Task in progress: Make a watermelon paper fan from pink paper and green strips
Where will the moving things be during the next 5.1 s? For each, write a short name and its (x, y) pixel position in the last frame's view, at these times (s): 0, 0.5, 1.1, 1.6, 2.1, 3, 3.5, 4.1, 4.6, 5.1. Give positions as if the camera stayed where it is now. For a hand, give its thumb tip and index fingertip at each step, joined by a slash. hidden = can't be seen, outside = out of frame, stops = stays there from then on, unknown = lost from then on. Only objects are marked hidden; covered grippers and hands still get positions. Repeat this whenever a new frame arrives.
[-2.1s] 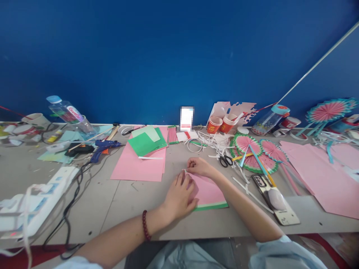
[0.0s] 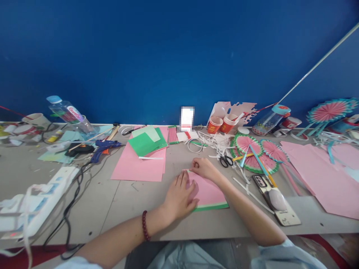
pale green paper strip: (188, 170) (190, 171) (192, 171) (193, 171) (195, 170) (197, 170) (198, 170) stops
left hand: (197, 200)/(194, 182) (200, 195)/(192, 173) (196, 193)/(192, 173) (196, 193)/(194, 173) (197, 193)/(195, 174) (196, 191)/(194, 173) (196, 192)/(194, 173) (197, 191)/(194, 174) (196, 191)/(193, 173) (193, 190)/(195, 178)
right hand: (192, 169)/(194, 170) (194, 169)/(195, 170) (199, 169)/(199, 171) (198, 169)/(199, 170) (200, 169)/(202, 170) (203, 168)/(204, 169) (210, 168)/(212, 168) (199, 182)/(191, 172) (213, 181)/(207, 171) (212, 181)/(207, 172)

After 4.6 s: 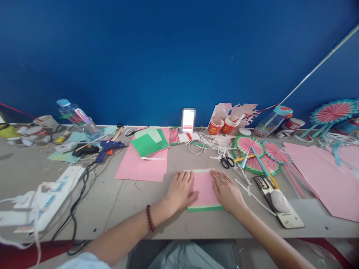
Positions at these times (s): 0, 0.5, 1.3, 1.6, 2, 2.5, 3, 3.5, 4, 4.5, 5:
green paper strip: (199, 146) (199, 146) (199, 146) (199, 146) (199, 146) (196, 145) (186, 149) (182, 163) (183, 162) (184, 167) (178, 163)
white tape roll: (196, 147) (196, 147) (196, 147) (196, 147) (196, 147) (196, 147) (187, 148) (191, 162) (202, 160) stops
left hand: (197, 192)/(195, 174) (194, 190)/(196, 179) (195, 192)/(196, 181) (194, 191)/(196, 180) (193, 190)/(196, 182) (189, 181)/(194, 174) (184, 174)/(181, 159) (184, 172)/(185, 161) (184, 171)/(187, 164) (181, 173)/(186, 169) (179, 172)/(182, 169)
right hand: (214, 182)/(209, 172) (214, 181)/(208, 173) (205, 144)/(204, 144) (206, 145)/(204, 145) (206, 146)/(203, 144) (200, 153)/(197, 153) (195, 151)/(193, 152) (190, 171)/(189, 171) (198, 166)/(197, 165) stops

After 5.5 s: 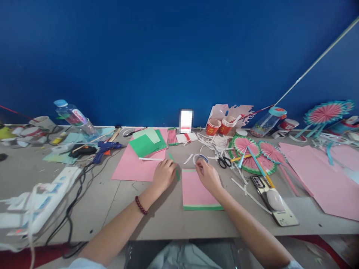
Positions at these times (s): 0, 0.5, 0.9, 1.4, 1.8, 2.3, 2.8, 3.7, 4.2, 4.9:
green paper strip: (176, 173) (174, 169) (181, 171) (193, 166) (195, 170) stops
white tape roll: (200, 162) (208, 155) stops
left hand: (174, 168)/(177, 167) (175, 168)/(175, 169) (181, 172)/(181, 173) (180, 170)/(183, 171) (185, 176)/(187, 178) (197, 199)/(197, 184) (196, 199)/(196, 181) (197, 199)/(194, 178) stops
right hand: (198, 165)/(197, 165) (205, 161)/(202, 160) (190, 174)/(187, 173) (204, 168)/(202, 168) (207, 168)/(205, 168) (209, 168)/(204, 168) (208, 167)/(204, 169) (206, 167)/(205, 168) (208, 168)/(204, 169) (210, 168)/(208, 168)

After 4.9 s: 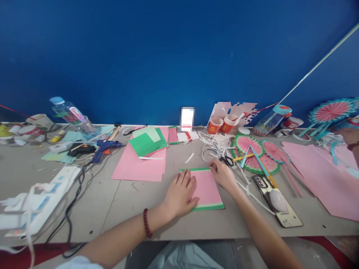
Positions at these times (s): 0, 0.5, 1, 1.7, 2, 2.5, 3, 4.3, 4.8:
left hand: (198, 199)/(195, 178) (198, 199)/(195, 178) (198, 198)/(195, 178) (199, 198)/(195, 178) (188, 183)/(191, 178) (185, 180)/(190, 175) (185, 180)/(189, 175) (183, 180)/(188, 175) (183, 175)/(187, 172)

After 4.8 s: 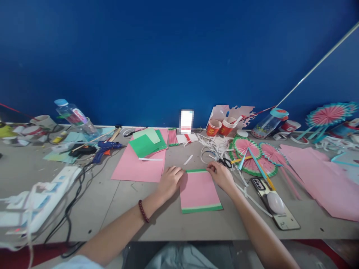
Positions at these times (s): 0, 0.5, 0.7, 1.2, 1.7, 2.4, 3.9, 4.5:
green paper strip: (195, 170) (195, 169) (194, 170) (193, 170) (191, 168) (189, 169) (182, 167) (180, 157)
black-handled scissors: (224, 161) (224, 161) (224, 161) (224, 161) (224, 161) (224, 161) (222, 155) (194, 180)
left hand: (182, 176)/(186, 173) (181, 174)/(187, 172) (182, 173)/(187, 171) (181, 174)/(186, 172) (187, 173)/(186, 165) (191, 175)/(189, 182) (185, 170)/(183, 176) (181, 158)/(179, 165)
right hand: (210, 169)/(208, 170) (205, 171)/(204, 171) (204, 170)/(202, 171) (203, 169)/(200, 171) (200, 171)/(199, 174) (193, 178)/(192, 178) (221, 156)/(219, 159) (194, 181)/(192, 182)

